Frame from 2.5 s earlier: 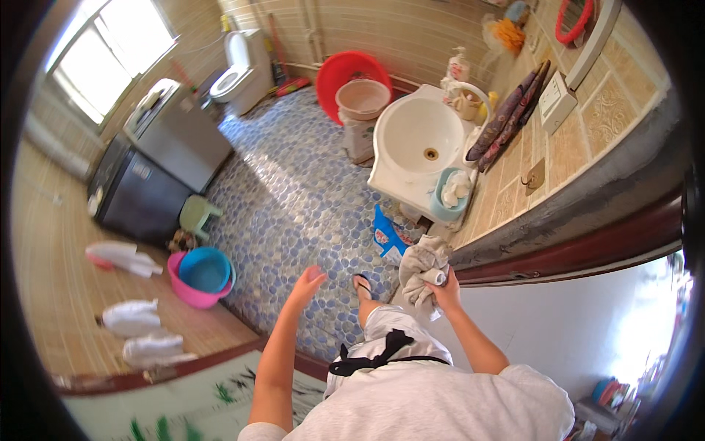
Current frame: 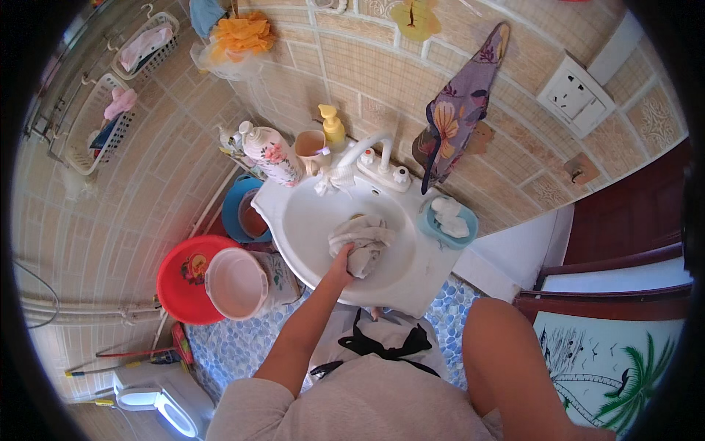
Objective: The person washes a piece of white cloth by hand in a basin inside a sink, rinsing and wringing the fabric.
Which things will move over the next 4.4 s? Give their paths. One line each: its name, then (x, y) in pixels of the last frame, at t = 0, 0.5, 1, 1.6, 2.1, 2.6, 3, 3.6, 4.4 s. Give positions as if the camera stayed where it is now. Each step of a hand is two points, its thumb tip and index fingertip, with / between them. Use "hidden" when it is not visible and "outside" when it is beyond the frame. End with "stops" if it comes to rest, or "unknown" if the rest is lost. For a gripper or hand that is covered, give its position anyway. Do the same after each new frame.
off-white cloth: (361, 243) (362, 238) (361, 235) (343, 225) (338, 229) (337, 235) (340, 232) (341, 235) (352, 225)
left hand: (354, 243)/(362, 243) (351, 241)/(331, 216) (348, 238)/(338, 224) (322, 210)/(311, 209) (330, 207)/(334, 204) (337, 203)/(347, 209) (341, 204)/(349, 207) (326, 207)/(339, 210) (329, 202)/(347, 207)

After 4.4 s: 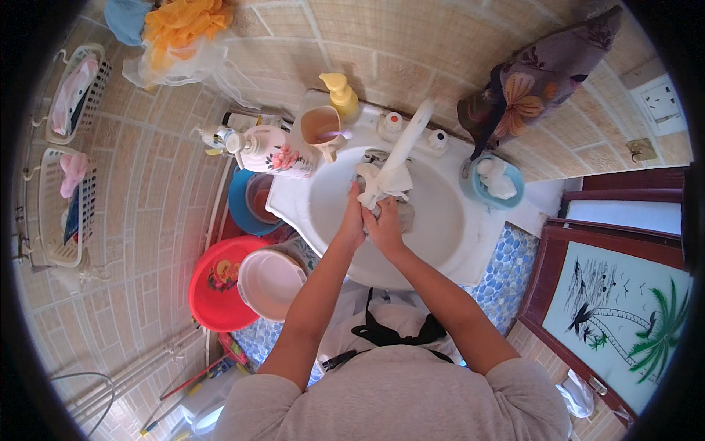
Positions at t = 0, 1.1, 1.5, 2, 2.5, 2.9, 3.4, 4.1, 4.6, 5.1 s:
off-white cloth: (388, 205) (382, 214) (375, 215) (385, 214) (382, 214) (372, 218) (378, 213) (389, 205) (393, 201) (369, 214)
left hand: (357, 185)/(377, 184) (341, 211)/(341, 192) (355, 197)/(359, 192) (376, 203)/(376, 195) (339, 193)/(345, 187) (356, 190)/(379, 186) (363, 191)/(375, 195) (357, 185)/(373, 182) (369, 185)/(383, 184) (355, 209)/(342, 204)
right hand: (361, 209)/(369, 198) (436, 184)/(443, 186) (399, 226)/(406, 227) (400, 190)/(420, 172) (426, 217)/(424, 199) (383, 210)/(376, 191) (391, 188)/(389, 179) (367, 208)/(368, 197) (370, 196)/(372, 185) (385, 200)/(393, 183)

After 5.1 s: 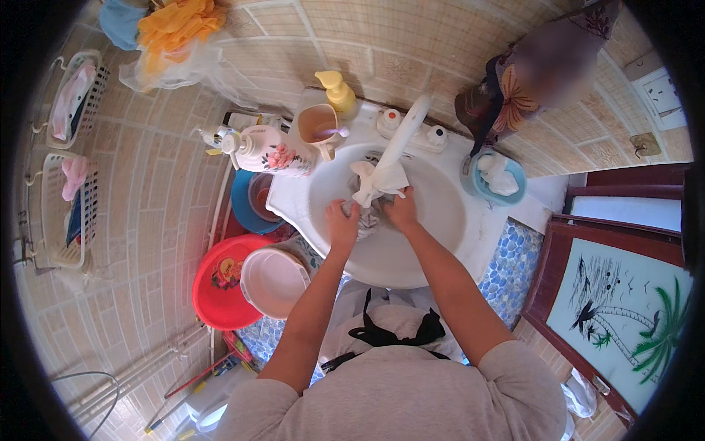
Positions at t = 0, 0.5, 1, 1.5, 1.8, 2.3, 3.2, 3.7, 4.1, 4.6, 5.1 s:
off-white cloth: (370, 212) (377, 196) (400, 214) (382, 213) (374, 212) (374, 212) (388, 205) (374, 197) (392, 184) (397, 184) (422, 195)
pale pink plastic basin: (275, 282) (275, 282) (275, 282) (275, 282) (275, 282) (275, 282) (275, 282) (275, 282) (275, 282) (274, 283) (264, 295)
left hand: (356, 206)/(343, 201) (358, 184)/(378, 182) (391, 206)/(404, 208) (362, 186)/(382, 187) (357, 182)/(360, 175) (358, 183)/(375, 182) (371, 179)/(371, 173) (355, 172)/(371, 167) (299, 273)/(310, 268) (288, 301)/(291, 297) (256, 349)/(256, 341)
right hand: (387, 197)/(394, 180) (379, 212)/(381, 191) (414, 194)/(397, 188) (377, 199)/(379, 190) (394, 192)/(375, 191) (367, 205)/(372, 194) (398, 178)/(388, 178) (376, 201)/(384, 178) (386, 202)/(405, 165) (398, 186)/(402, 168) (432, 181)/(416, 175)

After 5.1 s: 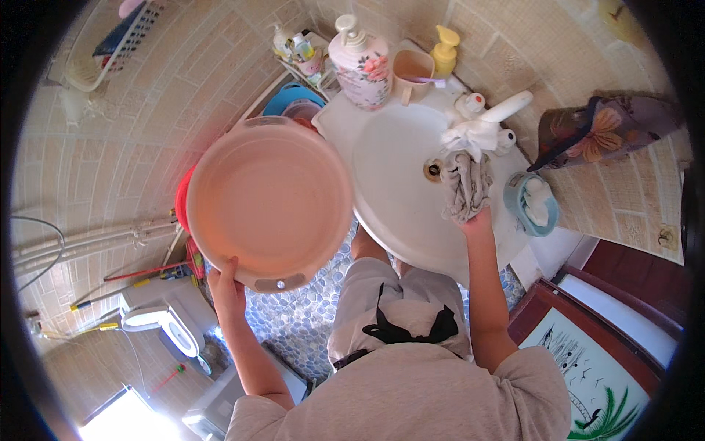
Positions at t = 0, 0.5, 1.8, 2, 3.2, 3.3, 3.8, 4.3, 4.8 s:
off-white cloth: (466, 185) (476, 194) (421, 171) (429, 184) (425, 190) (426, 189) (421, 193) (414, 179) (427, 197)
pale pink plastic basin: (270, 204) (415, 193) (426, 172) (426, 172) (426, 172) (426, 172) (419, 172) (418, 165) (434, 185)
left hand: (232, 257)/(234, 250) (343, 191)/(349, 186) (435, 193)/(428, 160) (427, 190)/(421, 171) (426, 196)/(412, 175) (426, 198)/(411, 179) (415, 239)/(405, 221) (449, 215)/(451, 203) (459, 247)/(467, 228)
right hand: (481, 178)/(469, 165) (492, 189)/(481, 177) (460, 218)/(467, 195) (457, 203)/(459, 182) (432, 191)/(424, 171) (433, 193)/(424, 171) (443, 208)/(435, 175) (430, 174)/(436, 158) (447, 191)/(439, 166)

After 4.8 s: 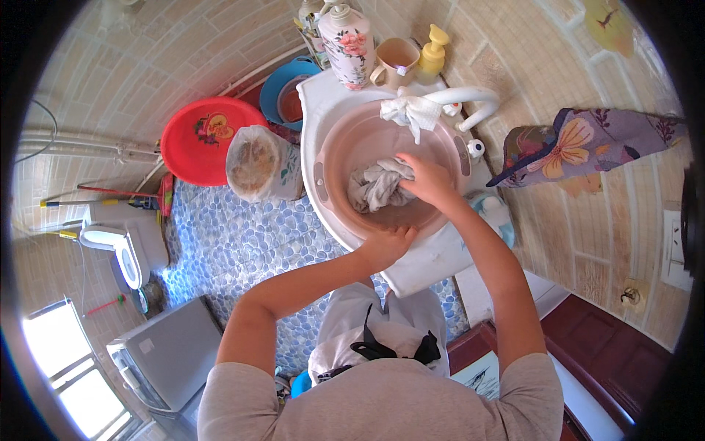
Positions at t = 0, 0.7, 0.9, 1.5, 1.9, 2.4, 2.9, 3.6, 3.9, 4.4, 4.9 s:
off-white cloth: (380, 184) (383, 170) (387, 170) (394, 175) (385, 169) (409, 162) (402, 161) (388, 158) (390, 174) (386, 176) (386, 186)
left hand: (399, 244)/(412, 228) (388, 190)/(378, 145) (389, 185)/(381, 152) (391, 183)/(384, 167) (387, 171)/(384, 159) (388, 178)/(386, 152) (389, 171)/(389, 154) (356, 135)/(356, 142) (401, 169)/(378, 129) (383, 180)/(376, 163) (391, 183)/(382, 167)
right hand: (402, 184)/(401, 158) (383, 164)/(388, 140) (388, 168)/(391, 150) (393, 161)/(396, 155) (400, 176)/(399, 155) (448, 156)/(443, 136) (440, 159)/(431, 139) (418, 132)/(416, 133) (383, 141)/(392, 126) (379, 161)/(387, 156) (386, 159)/(393, 160)

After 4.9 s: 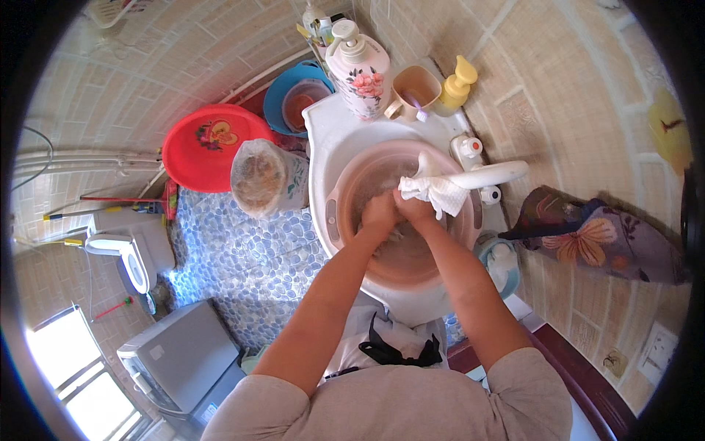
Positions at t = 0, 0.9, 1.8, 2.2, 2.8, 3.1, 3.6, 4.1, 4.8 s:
off-white cloth: (395, 216) (404, 222) (403, 238) (407, 230) (399, 222) (398, 225) (396, 237) (396, 229) (401, 214)
left hand: (400, 213)/(392, 196) (395, 204)/(381, 181) (395, 191)/(394, 201) (409, 181)/(399, 189) (395, 222)/(386, 201) (393, 200)/(387, 184) (393, 211)/(385, 204) (392, 198)/(385, 195) (390, 217)/(392, 190)
right hand: (396, 189)/(403, 189) (419, 195)/(436, 179) (406, 196)/(410, 197) (411, 192)/(417, 186) (408, 209)/(424, 190) (394, 200)/(409, 179) (394, 211)/(401, 196) (394, 202)/(401, 188) (404, 221)/(399, 188)

